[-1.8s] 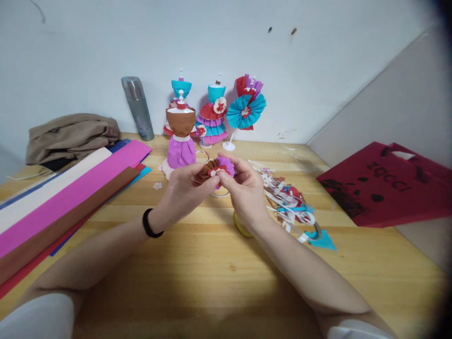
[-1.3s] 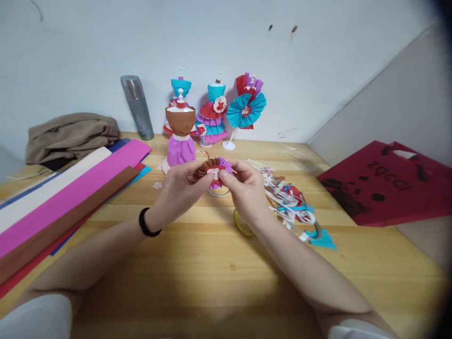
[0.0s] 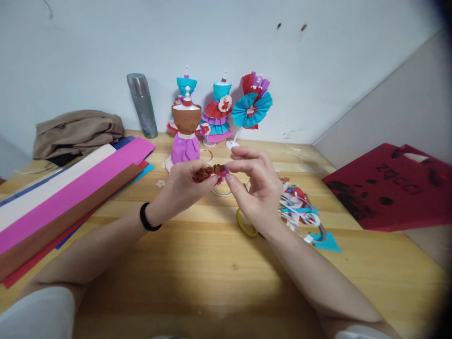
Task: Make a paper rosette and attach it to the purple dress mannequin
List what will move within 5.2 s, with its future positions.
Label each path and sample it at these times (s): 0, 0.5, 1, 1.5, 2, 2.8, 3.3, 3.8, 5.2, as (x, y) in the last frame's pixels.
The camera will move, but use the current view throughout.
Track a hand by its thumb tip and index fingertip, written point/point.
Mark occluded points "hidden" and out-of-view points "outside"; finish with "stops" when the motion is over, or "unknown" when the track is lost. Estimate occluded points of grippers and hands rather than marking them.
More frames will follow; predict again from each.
brown and purple paper rosette: (210, 173) (210, 174) (209, 175) (210, 178) (211, 183) (207, 188) (207, 191) (208, 189) (192, 224)
left hand: (221, 177)/(219, 177) (216, 178)/(215, 181) (214, 179)/(211, 185) (221, 177)/(219, 179) (214, 180)/(212, 186) (214, 182)/(212, 185) (213, 190)/(210, 191) (212, 188)/(212, 189) (193, 158)/(196, 168)
right hand: (226, 176)/(224, 167) (219, 182)/(217, 183) (218, 183)/(212, 182) (223, 174)/(217, 161) (214, 181)/(213, 171) (211, 185)/(210, 177) (207, 188)/(207, 186) (205, 188)/(209, 184) (193, 224)/(190, 221)

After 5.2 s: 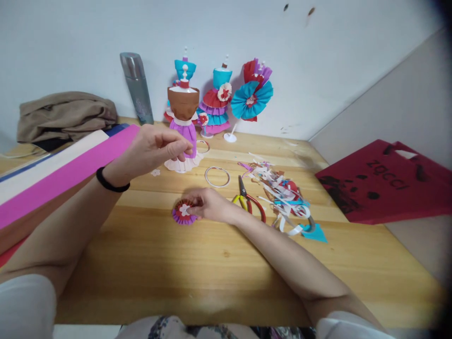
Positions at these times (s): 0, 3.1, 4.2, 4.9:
brown and purple paper rosette: (185, 212) (173, 126) (176, 132) (175, 127)
mannequin in purple and brown dress: (183, 125) (172, 133) stops
left hand: (188, 144)/(190, 154) (169, 100)/(185, 105) (178, 125)/(183, 123) (179, 135)/(182, 128)
right hand: (186, 212)/(183, 209) (180, 130)/(186, 133) (181, 133)/(189, 136) (180, 129)/(188, 135)

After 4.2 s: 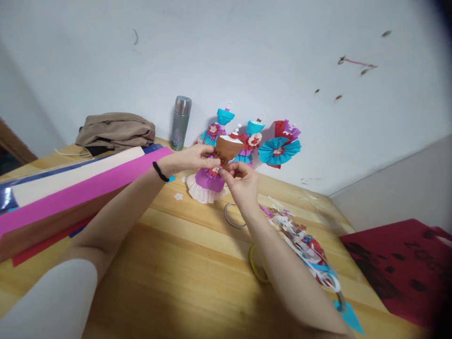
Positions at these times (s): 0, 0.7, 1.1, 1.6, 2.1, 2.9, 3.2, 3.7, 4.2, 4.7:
left hand: (223, 164)/(224, 161) (220, 171)/(221, 164) (220, 169)/(220, 165) (220, 171)/(220, 164) (219, 171)/(220, 165) (217, 171)/(221, 164) (217, 170)/(221, 162) (218, 172)/(223, 160) (221, 171)/(222, 164) (225, 170)/(228, 156)
right hand: (221, 169)/(226, 173) (221, 166)/(226, 172) (220, 166)/(225, 172) (220, 166)/(224, 172) (221, 167)/(224, 174) (221, 168)/(223, 174) (222, 167)/(224, 174) (224, 167)/(225, 173) (224, 163)/(229, 171) (234, 165)/(236, 177)

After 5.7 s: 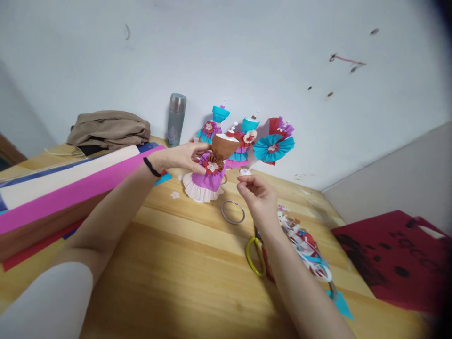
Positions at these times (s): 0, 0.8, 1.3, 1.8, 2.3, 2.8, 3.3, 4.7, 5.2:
brown and purple paper rosette: (212, 165) (215, 159) (218, 156) (220, 152) (224, 155) (224, 158) (224, 159) (217, 155) (216, 156)
mannequin in purple and brown dress: (212, 169) (212, 167) (212, 166) (216, 153) (225, 144) (229, 144) (230, 144) (216, 165) (216, 165)
yellow and red handled scissors: (258, 251) (258, 251) (259, 236) (269, 227) hidden hidden hidden (250, 225) (247, 228)
thin tape roll: (233, 212) (233, 212) (225, 211) (199, 231) (179, 253) stops
right hand: (237, 185)/(237, 181) (263, 220)/(261, 219) (258, 243)/(251, 226) (248, 234)/(247, 207) (245, 205)/(246, 183) (240, 197)/(241, 176) (241, 192)/(241, 178) (242, 230)/(244, 223) (247, 231)/(245, 225)

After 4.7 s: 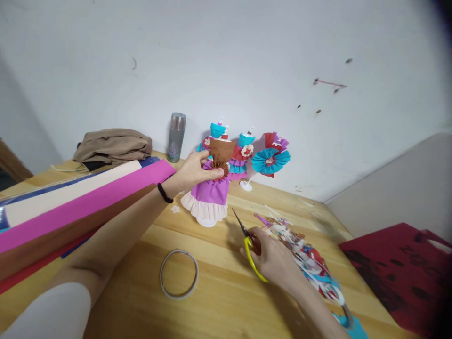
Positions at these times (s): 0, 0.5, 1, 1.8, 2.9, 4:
brown and purple paper rosette: (215, 170) (215, 171) (210, 171) (210, 173) (222, 186) (224, 179)
mannequin in purple and brown dress: (215, 180) (215, 180) (212, 178) (213, 180) (222, 189) (227, 174)
yellow and red handled scissors: (249, 242) (247, 246) (246, 249) (246, 252) (247, 252) (266, 223)
left hand: (226, 173)/(225, 162) (225, 175)/(224, 165) (218, 176)/(217, 169) (217, 176)/(215, 173) (215, 193)/(226, 174) (234, 183)/(225, 177)
right hand: (245, 247)/(246, 238) (250, 248)/(247, 240) (249, 248)/(247, 243) (250, 246)/(251, 243) (250, 255)/(244, 237) (250, 220)/(254, 212)

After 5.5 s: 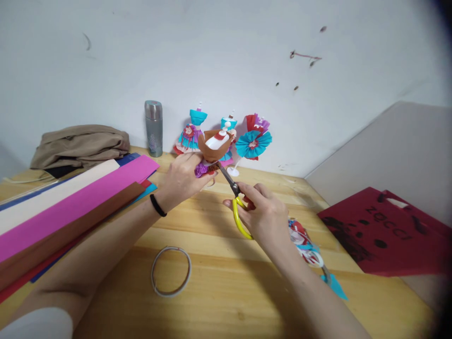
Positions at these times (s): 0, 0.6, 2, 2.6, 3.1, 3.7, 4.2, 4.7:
brown and purple paper rosette: (206, 169) (206, 169) (208, 172) (196, 166) (194, 165) (192, 163) (190, 162) (196, 165)
mannequin in purple and brown dress: (210, 158) (211, 158) (213, 159) (197, 174) (196, 173) (194, 171) (194, 170) (199, 171)
yellow and red handled scissors: (238, 198) (239, 198) (241, 200) (242, 222) (238, 240) (236, 246) (238, 255) (238, 255)
left hand: (213, 171)/(206, 165) (213, 171)/(205, 164) (214, 173)/(207, 167) (207, 169)/(205, 162) (204, 168)/(204, 161) (201, 165)/(196, 163) (200, 167)/(197, 161) (208, 172)/(207, 162)
right hand: (228, 195)/(232, 186) (228, 196)/(234, 191) (229, 196)/(237, 194) (236, 220)/(242, 218) (235, 239)/(236, 233) (240, 244)/(237, 236) (224, 240)/(223, 237) (205, 244)/(205, 244)

